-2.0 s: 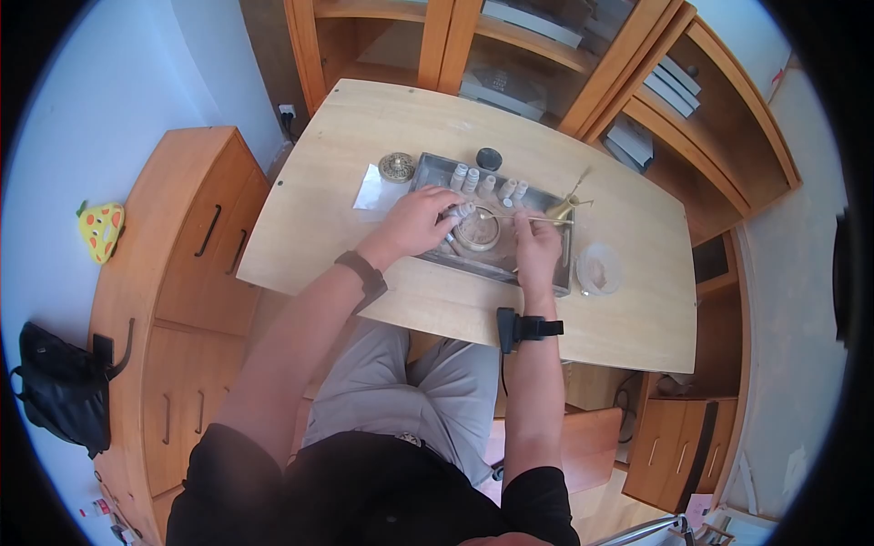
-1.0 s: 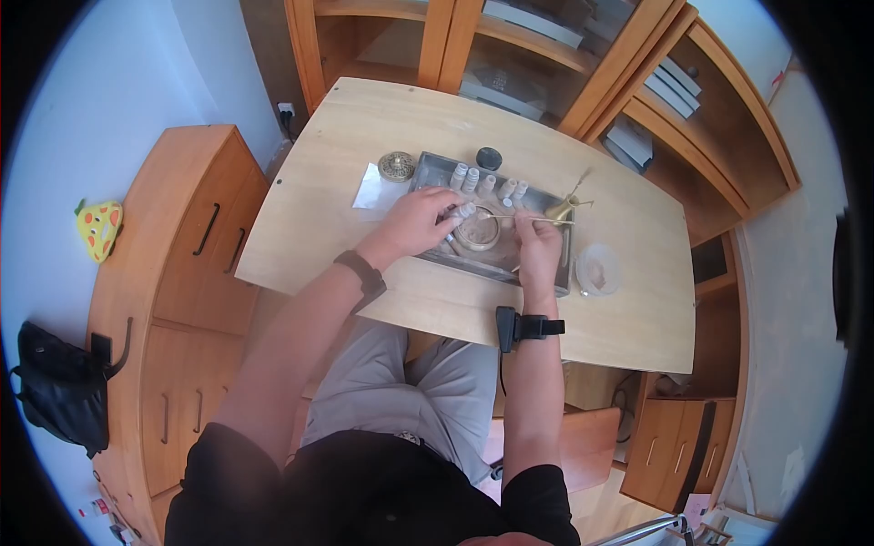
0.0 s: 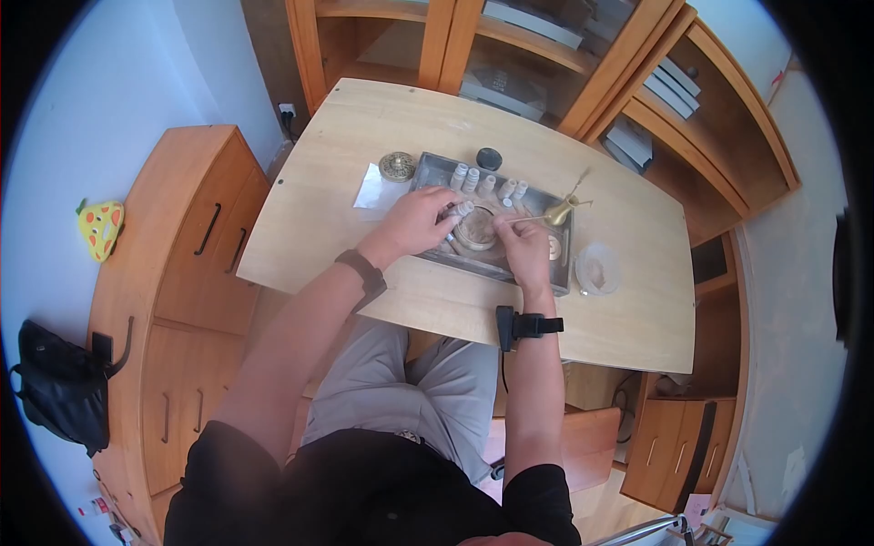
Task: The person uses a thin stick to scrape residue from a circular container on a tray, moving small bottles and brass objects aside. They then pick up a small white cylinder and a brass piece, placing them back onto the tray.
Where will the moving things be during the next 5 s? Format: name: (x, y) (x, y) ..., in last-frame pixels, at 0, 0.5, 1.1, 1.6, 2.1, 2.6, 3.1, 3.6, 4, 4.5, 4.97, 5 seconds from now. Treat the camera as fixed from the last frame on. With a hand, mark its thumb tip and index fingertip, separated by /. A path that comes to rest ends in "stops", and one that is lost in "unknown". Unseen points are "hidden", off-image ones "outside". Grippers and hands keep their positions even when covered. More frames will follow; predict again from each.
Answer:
right hand: (497, 220)/(492, 229) (505, 218)/(498, 218) (513, 214)/(506, 208) (496, 221)/(490, 220) (499, 219)/(492, 222) (519, 213)/(511, 209) (511, 216)/(505, 217) (501, 222)/(494, 229) (514, 214)/(505, 218) stops

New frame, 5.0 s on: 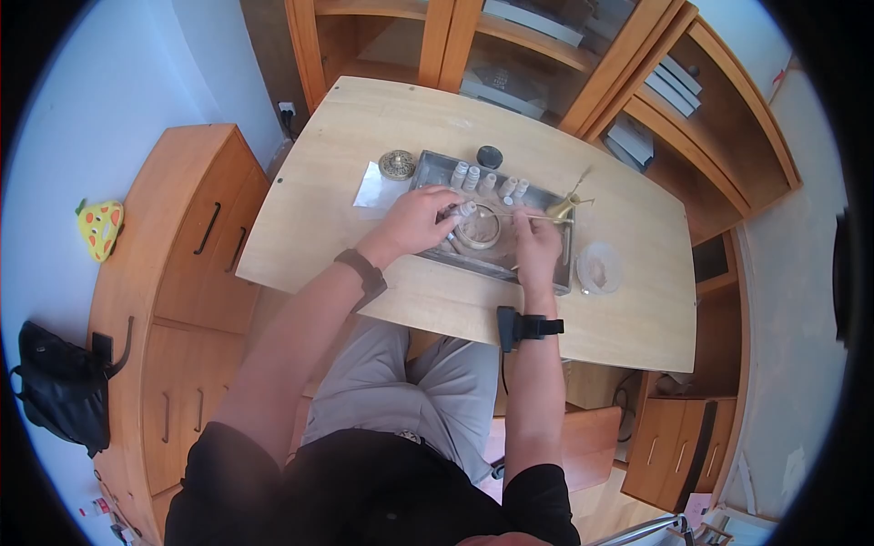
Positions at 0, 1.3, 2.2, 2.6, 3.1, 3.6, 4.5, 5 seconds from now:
small glass vial of powder: (466, 209) (468, 211) (461, 207) (463, 208) (465, 210) (462, 208) (441, 164) (447, 169)
left hand: (456, 219)/(461, 202) (455, 220)/(462, 202) (456, 218)/(458, 201) (454, 219)/(460, 200) (456, 220)/(462, 203) (455, 218)/(460, 201) (439, 172)/(436, 161) (454, 178)/(456, 157)
right hand: (517, 213)/(510, 213) (513, 213)/(505, 207) (497, 219)/(492, 228) (503, 216)/(494, 224) (519, 211)/(510, 210) stops

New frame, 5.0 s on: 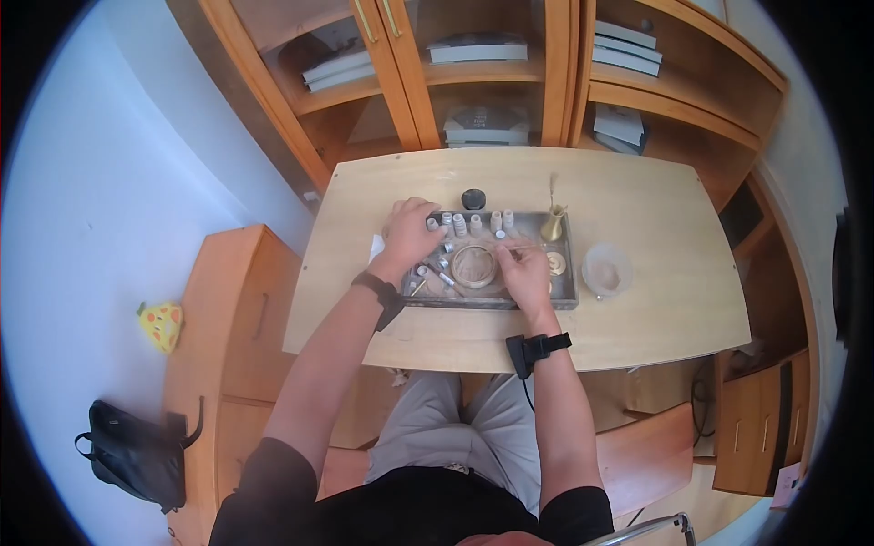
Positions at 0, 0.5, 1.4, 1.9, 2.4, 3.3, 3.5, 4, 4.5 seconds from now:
small glass vial of powder: (447, 222) (447, 222) (447, 222) (445, 220) (444, 250) (451, 253) (454, 254) stops
left hand: (440, 230)/(437, 211) (443, 224)/(438, 213) (436, 235)/(436, 215) (443, 225)/(441, 214) (449, 257)/(445, 245) (451, 262)/(450, 245) (452, 264)/(453, 246) stops

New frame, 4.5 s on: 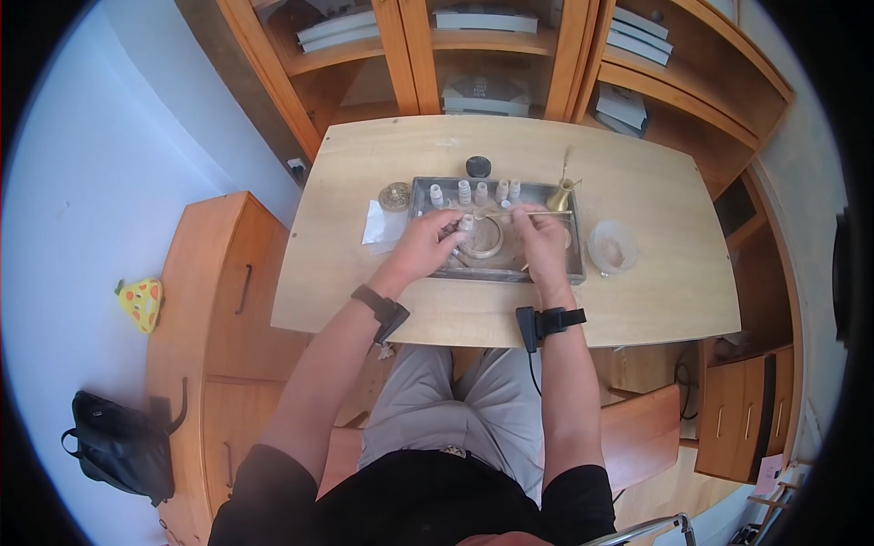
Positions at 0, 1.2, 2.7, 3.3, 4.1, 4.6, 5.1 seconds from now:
right hand: (514, 210)/(506, 214) (509, 212)/(503, 224) (497, 220)/(498, 228) (506, 218)/(504, 228) (505, 223)/(501, 230) (517, 207)/(508, 218) (512, 210)/(502, 209)

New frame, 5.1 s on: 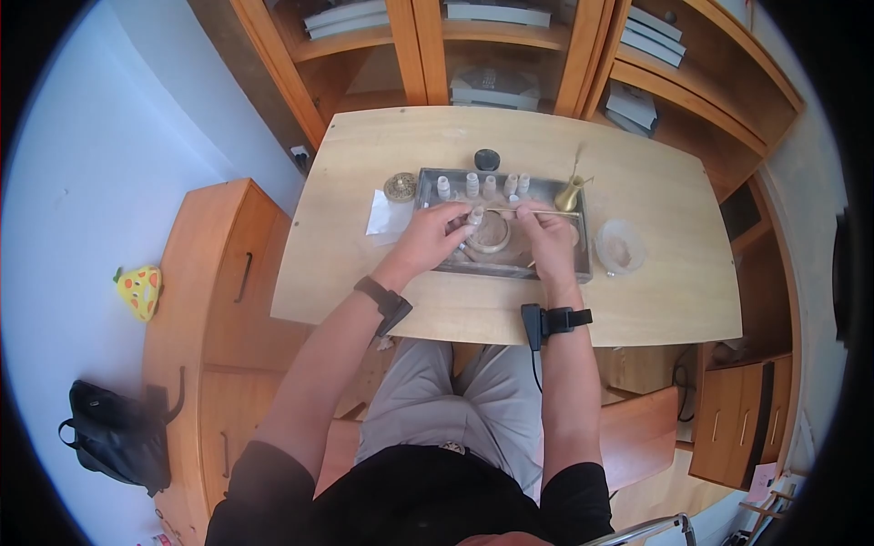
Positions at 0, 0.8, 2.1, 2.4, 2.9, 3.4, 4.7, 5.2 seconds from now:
right hand: (522, 206)/(511, 204) (500, 221)/(502, 224) (517, 209)/(509, 203) (522, 207)/(515, 209) (509, 217)/(510, 226) (518, 207)/(512, 219) (507, 217)/(506, 226) (506, 219)/(503, 230)

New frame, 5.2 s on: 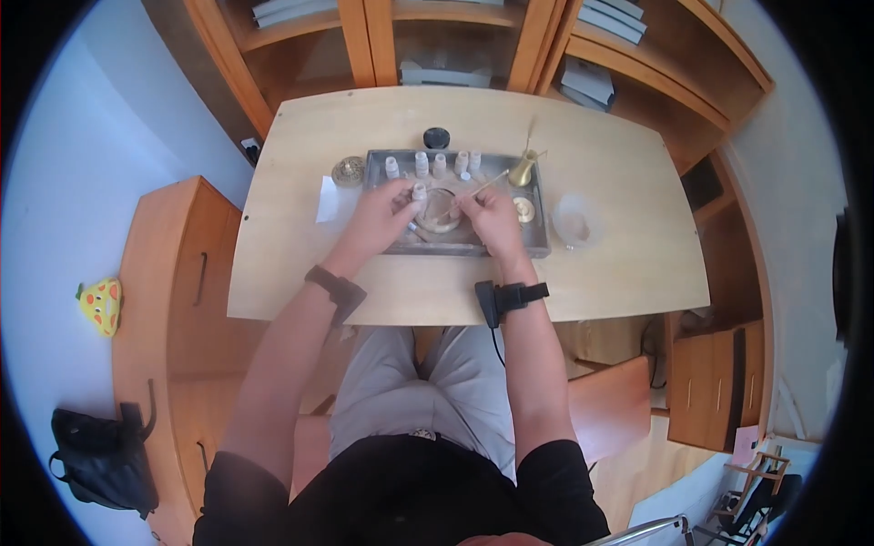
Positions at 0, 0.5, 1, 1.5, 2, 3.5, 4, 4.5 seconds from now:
right hand: (458, 197)/(455, 209) (470, 186)/(462, 196) (488, 177)/(479, 177) (463, 171)/(454, 173) (469, 180)/(463, 180) (470, 196)/(467, 210) (472, 195)/(465, 205) (478, 177)/(471, 182)

